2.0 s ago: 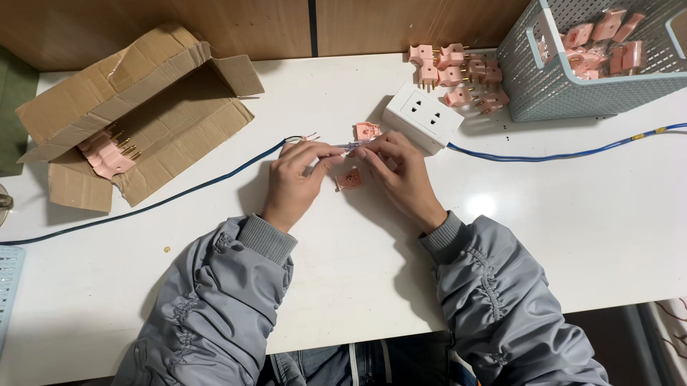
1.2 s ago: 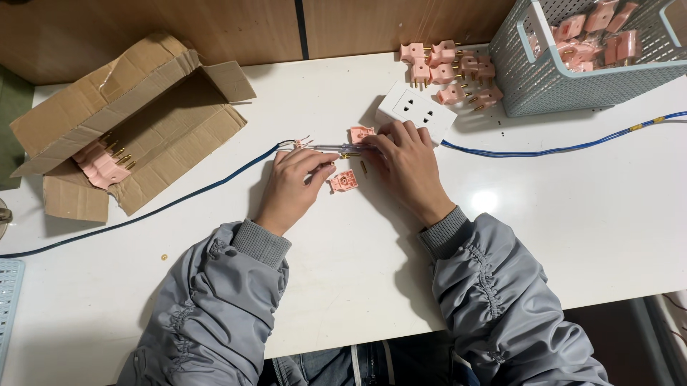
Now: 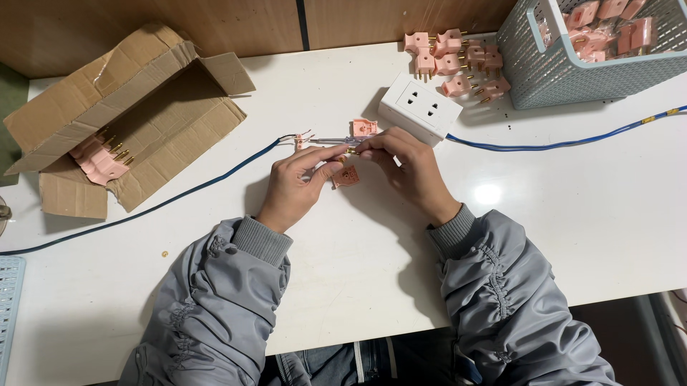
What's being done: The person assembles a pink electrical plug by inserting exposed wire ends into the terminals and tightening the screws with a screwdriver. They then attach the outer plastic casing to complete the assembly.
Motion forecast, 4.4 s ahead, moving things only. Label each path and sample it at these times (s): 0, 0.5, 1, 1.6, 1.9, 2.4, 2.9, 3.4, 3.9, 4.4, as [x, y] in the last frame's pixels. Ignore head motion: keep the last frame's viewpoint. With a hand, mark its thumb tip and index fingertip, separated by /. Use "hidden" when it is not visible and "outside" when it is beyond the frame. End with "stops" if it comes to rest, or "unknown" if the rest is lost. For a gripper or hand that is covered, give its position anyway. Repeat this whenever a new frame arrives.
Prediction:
brass plug pin: [355, 151] [347, 164] hidden hidden hidden hidden hidden hidden [366, 181] [366, 181]
left hand: [341, 163]/[346, 146] [342, 171]/[341, 145] [344, 167]/[341, 136] [350, 178]/[357, 155] [346, 182]/[351, 167] [343, 180]/[346, 175] [340, 179]/[346, 177] [341, 182]/[344, 166] [343, 178]/[342, 161] [347, 153]/[346, 151]
right hand: [362, 152]/[360, 151] [355, 162]/[355, 160] [355, 171]/[350, 165] [355, 176]/[356, 172] [362, 173]/[357, 174] [359, 171]/[354, 169] [363, 175]/[359, 173] [363, 176]/[357, 175] [358, 152]/[362, 147] [373, 149]/[374, 145]

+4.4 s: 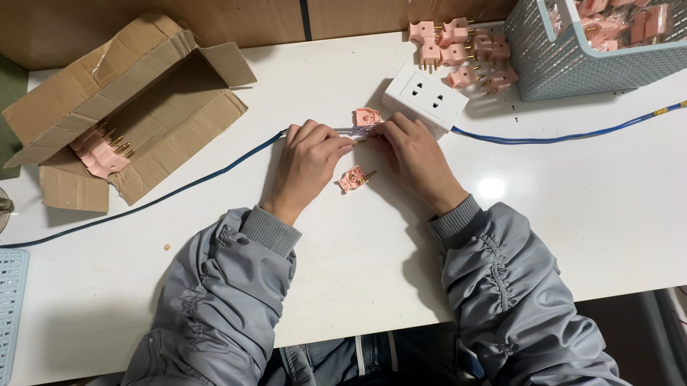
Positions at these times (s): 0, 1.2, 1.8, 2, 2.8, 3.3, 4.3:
brass plug pin: [370, 175] [370, 175] [366, 184] [366, 189] [371, 179] stops
brass plug pin: [357, 140] [362, 163] [362, 169] stops
left hand: [351, 146]/[349, 144] [351, 170]/[350, 164] [353, 173]/[350, 171] [359, 186]/[356, 173] [361, 184]/[356, 173] [360, 189]/[357, 173] [354, 186]/[354, 170]
right hand: [377, 142]/[378, 138] [365, 161]/[372, 154] [366, 167]/[373, 159] [366, 168]/[374, 162] [368, 170]/[377, 164] [369, 169]/[377, 163] [366, 171]/[367, 168]

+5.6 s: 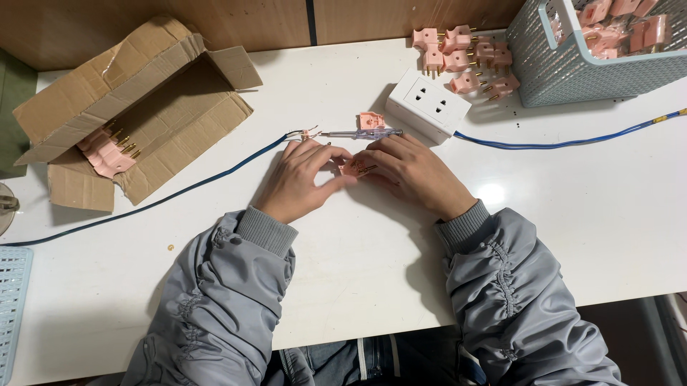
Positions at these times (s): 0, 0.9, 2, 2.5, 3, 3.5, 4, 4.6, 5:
left hand: [353, 180]/[348, 158] [346, 172]/[347, 169] [349, 175]/[343, 173] [343, 163]/[338, 161] [352, 161]/[352, 163] [354, 157]/[352, 163] [357, 187]/[353, 161] stops
right hand: [364, 175]/[361, 157] [361, 178]/[362, 162] [361, 185]/[360, 165] [356, 189]/[354, 167] [359, 165]/[358, 159] [360, 162]/[358, 160] [365, 176]/[366, 171] [363, 182]/[363, 176] [361, 181]/[361, 176]

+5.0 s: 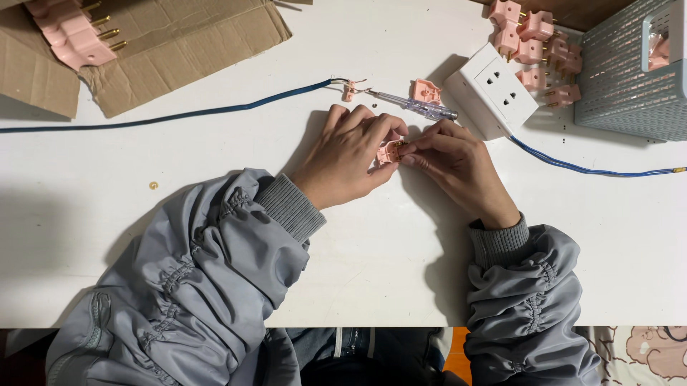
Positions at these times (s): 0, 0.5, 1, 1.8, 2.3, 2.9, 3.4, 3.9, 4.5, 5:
clear-handled screwdriver: [412, 104] [412, 104] [412, 104] [426, 105] [482, 123] [467, 128] [460, 127] [460, 128] [446, 144] [433, 151]
left hand: [395, 166]/[402, 133] [394, 165]/[402, 132] [394, 166]/[402, 133] [401, 163]/[397, 149] [401, 163]/[393, 154] stops
right hand: [402, 159]/[402, 153] [403, 160]/[405, 152] [405, 159]/[406, 150] [439, 119]/[448, 104] [497, 124]/[489, 111] [479, 124]/[470, 109] [466, 124]/[463, 110] [465, 125]/[462, 111] [440, 153]/[455, 112] [418, 155]/[434, 139]

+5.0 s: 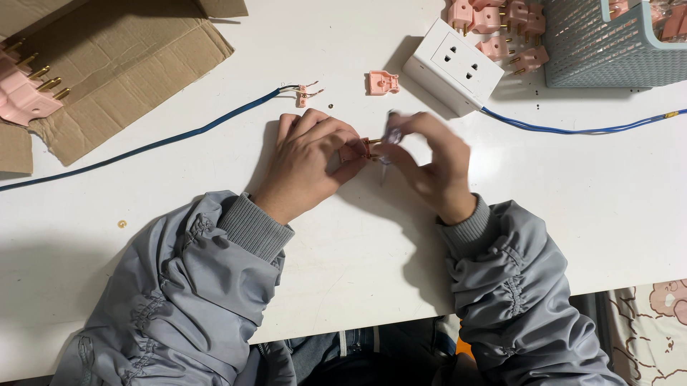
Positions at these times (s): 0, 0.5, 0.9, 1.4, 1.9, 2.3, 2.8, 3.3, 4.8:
clear-handled screwdriver: [391, 145] [437, 102] [413, 120] [409, 122] [398, 126] [389, 122] [395, 119] [401, 119] [393, 129]
left hand: [368, 162]/[356, 153] [358, 158]/[353, 144] [366, 161]/[358, 137] [364, 158]/[359, 137] [367, 159]/[362, 139] [366, 159]/[361, 137] [370, 159]/[361, 137] stops
right hand: [377, 152]/[389, 133] [448, 99]/[472, 78] [421, 119]/[442, 91] [417, 122]/[438, 94] [407, 136]/[418, 104] [403, 123]/[408, 88] [412, 117]/[419, 88] [405, 123]/[428, 92] [395, 136]/[400, 105]

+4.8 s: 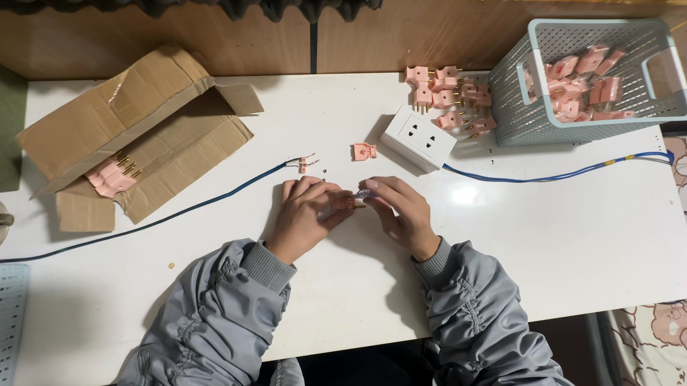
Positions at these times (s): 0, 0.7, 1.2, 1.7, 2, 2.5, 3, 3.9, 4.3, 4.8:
clear-handled screwdriver: [363, 194] [363, 188] [360, 193] [362, 191] [365, 191] [374, 196] [393, 184] stops
pink plug base shell: [343, 203] [343, 203] [345, 201] [344, 202] [342, 201] [343, 200] [343, 201] [339, 196] [334, 191] [328, 182]
brass plug pin: [360, 207] [361, 207] [360, 206] [360, 205] [360, 205] [360, 205] [360, 204] [355, 199] [351, 194] [345, 181]
brass plug pin: hidden hidden hidden hidden hidden hidden [358, 194] [354, 188] [350, 182] [341, 170]
small terminal screw: [372, 198] [372, 198] [372, 198] [372, 198] [372, 198] [372, 198] [372, 198] hidden hidden [351, 192]
left hand: [353, 213]/[350, 196] [355, 212]/[349, 198] [353, 211]/[349, 194] [354, 210]/[353, 195] [354, 211]/[350, 197] [351, 212]/[351, 192] [351, 211]/[351, 185] [348, 205]/[346, 181] [343, 199]/[338, 174] [341, 190]/[328, 164]
right hand: [368, 197]/[365, 179] [375, 194]/[363, 170] [359, 196]/[358, 180] [372, 191]/[363, 176] [373, 192]/[368, 174] [380, 201]/[395, 192] [407, 193]/[407, 186] [364, 205]/[364, 193] [361, 196]/[363, 191] [349, 196]/[356, 186]

